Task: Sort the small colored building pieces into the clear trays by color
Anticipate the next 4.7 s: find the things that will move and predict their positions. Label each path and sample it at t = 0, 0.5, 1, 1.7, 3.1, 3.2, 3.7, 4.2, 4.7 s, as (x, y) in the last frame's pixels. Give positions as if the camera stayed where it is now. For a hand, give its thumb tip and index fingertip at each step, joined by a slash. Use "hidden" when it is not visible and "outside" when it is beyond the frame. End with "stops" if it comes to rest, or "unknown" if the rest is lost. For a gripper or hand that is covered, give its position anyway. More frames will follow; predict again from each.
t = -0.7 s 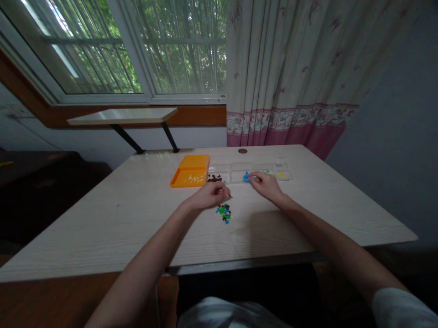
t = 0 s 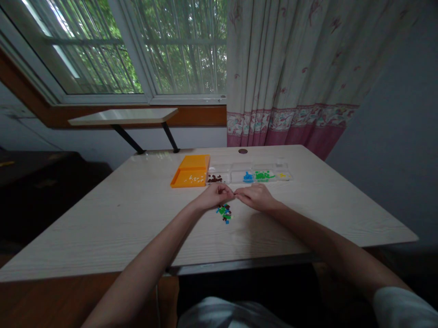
small dark red building piece: (234, 194) (236, 189) (224, 174) (216, 179) hidden hidden hidden hidden hidden
small dark red building piece: hidden hidden (227, 207) (229, 207) (236, 192) (236, 192) (236, 189) (235, 189) (225, 175)
left hand: (234, 197)/(232, 198) (234, 191)/(234, 190) (221, 178)/(222, 177) (214, 178)/(213, 177) (237, 196)/(236, 197) (237, 196)/(236, 197) (234, 192)/(235, 191) (234, 191)/(235, 190) (224, 178)/(223, 176)
right hand: (238, 195)/(236, 194) (239, 192)/(237, 189) (233, 209)/(226, 207) (233, 208)/(230, 206) (237, 195)/(236, 194) (237, 195)/(236, 193) (239, 192)/(237, 190) (239, 191)/(237, 188) (231, 208)/(228, 203)

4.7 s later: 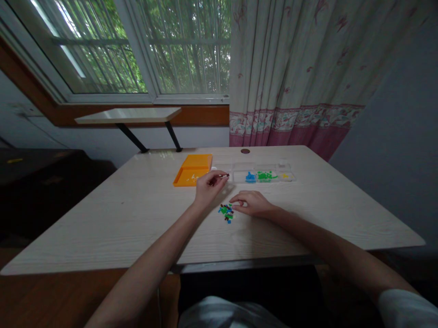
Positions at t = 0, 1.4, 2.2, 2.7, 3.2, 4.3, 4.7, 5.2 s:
small green building piece: hidden (231, 206) (236, 191) (237, 192) (248, 184) hidden hidden hidden
small dark red building piece: hidden hidden hidden (222, 206) (223, 205) (234, 191) (238, 191) (238, 190)
left hand: (226, 178)/(226, 176) (226, 185)/(226, 186) (236, 193)/(236, 195) (233, 194)/(233, 195) (224, 209)/(225, 207) (232, 190)/(232, 191) (236, 192)/(237, 192) (235, 191)/(236, 190)
right hand: (234, 208)/(231, 203) (235, 207)/(231, 206) (239, 195)/(235, 191) (241, 193)/(238, 189) (250, 185)/(246, 182) (255, 182)/(252, 179) (240, 194)/(238, 191) (240, 194)/(239, 190)

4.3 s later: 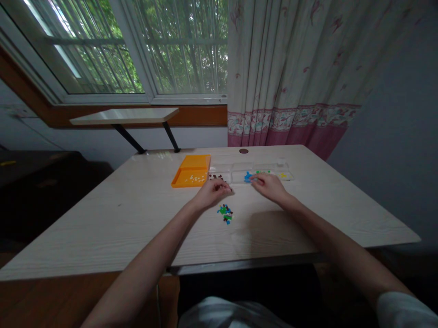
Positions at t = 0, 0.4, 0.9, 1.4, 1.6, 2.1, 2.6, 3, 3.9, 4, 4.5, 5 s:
small dark red building piece: (232, 190) (236, 191) (236, 190) (226, 177) (223, 174) (217, 177) hidden hidden hidden hidden hidden hidden
small white building piece: hidden hidden hidden (231, 215) (232, 215) (237, 207) (236, 191) (237, 189) (228, 184) (219, 176) (194, 175) hidden
left hand: (230, 190)/(230, 191) (234, 192)/(235, 192) (233, 191)/(234, 190) (224, 179)/(225, 179) (220, 177)/(221, 176) (216, 179)/(218, 177) (237, 195)/(236, 192) (236, 192)/(236, 190) (227, 184)/(226, 182) (217, 178)/(216, 178) (193, 177)/(193, 175) (223, 193)/(229, 193)
right hand: (253, 182)/(250, 179) (238, 194)/(236, 191) (238, 194)/(237, 190) (233, 218)/(234, 215) (234, 216)/(234, 215) (239, 209)/(238, 208) (238, 192)/(238, 190) (239, 190)/(238, 189) (237, 200)/(232, 198) (235, 205)/(228, 201) (235, 207)/(230, 206) (238, 206)/(235, 205)

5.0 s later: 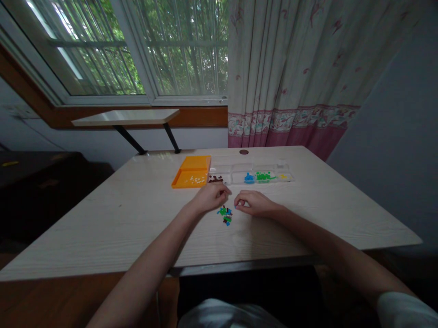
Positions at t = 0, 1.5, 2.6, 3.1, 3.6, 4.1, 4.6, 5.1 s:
small blue building piece: (236, 205) (246, 183) hidden hidden hidden hidden hidden hidden
small blue building piece: (218, 212) (219, 213) (227, 190) (236, 195) (245, 186) (250, 180) (252, 176) hidden
left hand: (224, 194)/(230, 194) (219, 213)/(217, 207) (227, 192)/(227, 192) (235, 196)/(233, 196) (224, 202)/(225, 202) (219, 206)/(221, 207) (220, 209)/(222, 210) (226, 203)/(226, 204)
right hand: (239, 207)/(236, 206) (249, 185)/(246, 184) (246, 185)/(243, 183) (237, 197)/(236, 195) (247, 188)/(245, 187) (251, 181)/(249, 180) (254, 177)/(252, 177) (245, 190)/(242, 190)

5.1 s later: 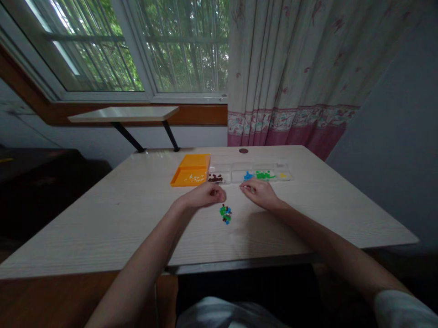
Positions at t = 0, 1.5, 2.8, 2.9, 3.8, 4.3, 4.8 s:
small yellow building piece: (225, 198) (236, 191) (281, 170) hidden hidden hidden hidden
small dark red building piece: (223, 205) (223, 205) (224, 205) (224, 205) (235, 192) (229, 183) (222, 174)
left hand: (224, 201)/(224, 203) (231, 192)/(230, 195) (222, 206)/(224, 206) (221, 206)/(224, 207) (233, 195)/(233, 194) (228, 186)/(228, 185) (220, 177)/(220, 176)
right hand: (243, 189)/(241, 188) (240, 193)/(237, 192) (283, 170)/(282, 169) (277, 171)/(276, 170) (236, 194)/(235, 194) (234, 201)/(231, 198) (233, 209)/(227, 207)

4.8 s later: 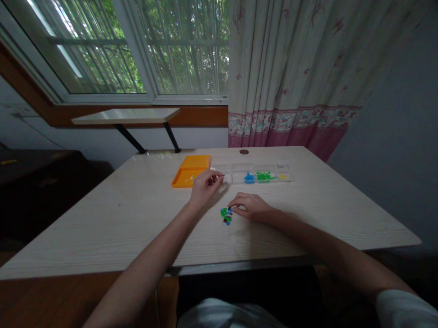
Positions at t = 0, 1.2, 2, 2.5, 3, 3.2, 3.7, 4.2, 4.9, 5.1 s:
small dark red building piece: (228, 209) (236, 194) (234, 186) (224, 177) (218, 178) hidden hidden hidden hidden hidden
small blue building piece: hidden hidden (230, 208) (230, 207) (233, 207) (234, 199) (236, 193) (236, 191) (244, 182) (250, 178)
left hand: (222, 178)/(221, 177) (237, 197)/(235, 199) (231, 188)/(231, 187) (224, 179)/(224, 178) (217, 177)/(216, 178) (223, 181)/(222, 183) (233, 195)/(233, 195) (233, 194)/(232, 193) (222, 209)/(217, 209) (219, 206)/(217, 207)
right hand: (234, 210)/(228, 208) (240, 196)/(237, 194) (238, 194)/(237, 191) (235, 208)/(230, 208) (235, 207)/(233, 207) (236, 200)/(234, 199) (238, 193)/(237, 194) (239, 192)/(238, 191) (248, 184)/(246, 183) (251, 180)/(250, 179)

